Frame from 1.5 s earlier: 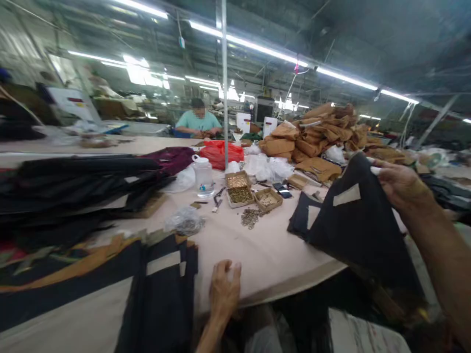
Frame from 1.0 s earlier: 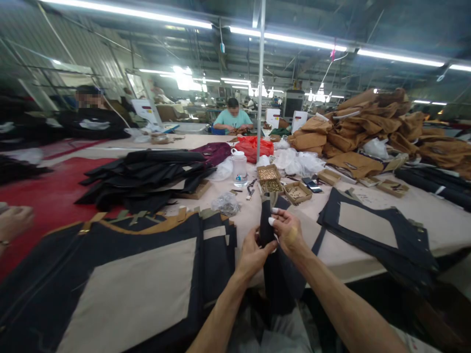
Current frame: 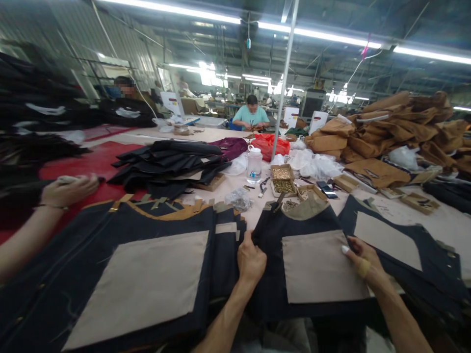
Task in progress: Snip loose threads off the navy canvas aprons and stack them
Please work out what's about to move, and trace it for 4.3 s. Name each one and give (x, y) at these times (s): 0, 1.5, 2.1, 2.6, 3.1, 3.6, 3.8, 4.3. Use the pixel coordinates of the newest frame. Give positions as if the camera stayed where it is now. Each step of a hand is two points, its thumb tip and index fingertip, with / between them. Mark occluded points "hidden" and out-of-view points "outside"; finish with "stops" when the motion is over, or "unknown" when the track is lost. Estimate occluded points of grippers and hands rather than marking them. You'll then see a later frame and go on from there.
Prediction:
left hand: (255, 247)/(255, 230) (281, 245)/(271, 230) stops
right hand: (342, 247)/(342, 237) (309, 216)/(302, 213) (310, 214)/(309, 214) (313, 211)/(312, 211) (321, 226)/(322, 227) (322, 224)/(324, 224) stops

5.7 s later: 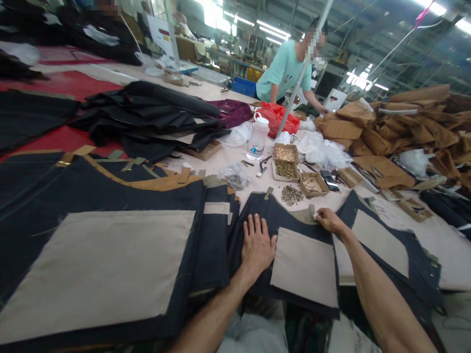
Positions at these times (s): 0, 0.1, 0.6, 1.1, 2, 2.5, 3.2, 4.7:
navy canvas apron with beige pocket: (291, 257) (291, 257) (291, 257) (291, 257) (291, 256) (284, 267) (305, 281) (283, 265)
right hand: (317, 218)/(320, 220) (316, 220)/(319, 221) (314, 218)/(317, 219) (313, 217)/(319, 217) (327, 246)/(333, 247) (320, 290)/(315, 275) (336, 266)/(326, 254) (311, 236)/(309, 229)

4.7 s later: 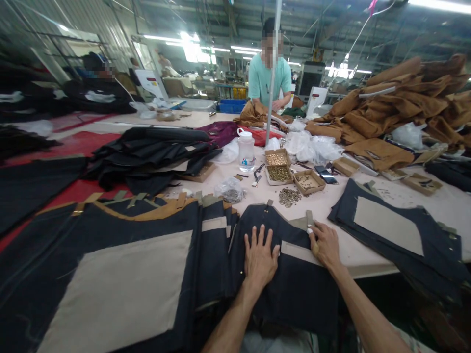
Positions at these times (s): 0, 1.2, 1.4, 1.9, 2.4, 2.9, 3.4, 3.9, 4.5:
right hand: (313, 232)/(310, 226) (299, 206)/(300, 209) (304, 205)/(305, 208) (315, 223)/(316, 225) (315, 223)/(317, 226) (312, 224)/(319, 223) (313, 226)/(320, 220) (295, 206)/(293, 207) (296, 205)/(296, 204)

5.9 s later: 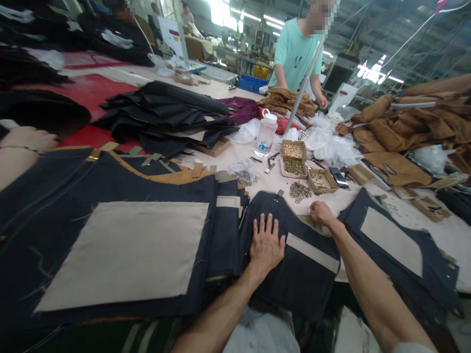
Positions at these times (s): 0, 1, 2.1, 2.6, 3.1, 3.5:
navy canvas apron with beige pocket: (291, 255) (291, 255) (287, 253) (300, 265) (273, 269) (207, 306)
right hand: (313, 211)/(313, 213) (319, 221)/(321, 221) (336, 241)/(341, 242) (337, 267)/(331, 261) (330, 244)/(317, 232) (302, 264)/(291, 244)

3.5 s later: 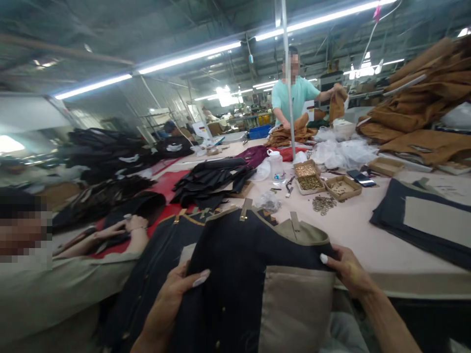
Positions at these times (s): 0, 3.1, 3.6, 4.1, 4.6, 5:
navy canvas apron with beige pocket: (258, 289) (213, 253) stops
navy canvas apron with beige pocket: (434, 224) (413, 251) (333, 266) (331, 266) (341, 259) (339, 257)
left hand: (214, 271)/(214, 258) (315, 229)/(322, 232) (294, 244)/(294, 235) (331, 257)/(321, 238) (316, 239)/(308, 226) (316, 240)/(307, 226)
right hand: (326, 258)/(317, 245) (364, 188)/(361, 176) (339, 232)/(337, 223) (372, 235)/(375, 226) (370, 211)/(375, 209) (344, 201)/(342, 200)

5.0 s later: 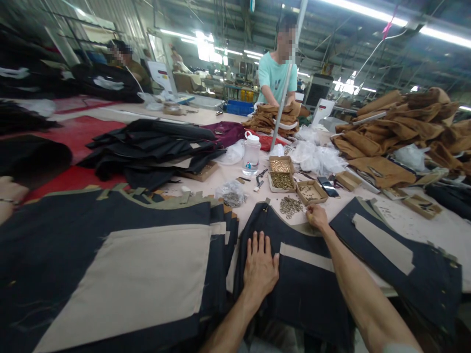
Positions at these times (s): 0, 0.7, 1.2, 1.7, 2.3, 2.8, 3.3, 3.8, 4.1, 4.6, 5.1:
right hand: (309, 212)/(307, 210) (307, 212)/(307, 212) (305, 213)/(307, 215) (306, 213)/(304, 213) (319, 230)/(321, 232) (319, 230)/(321, 230) (316, 231)/(323, 227) (310, 219)/(312, 218) (303, 214)/(302, 214) stops

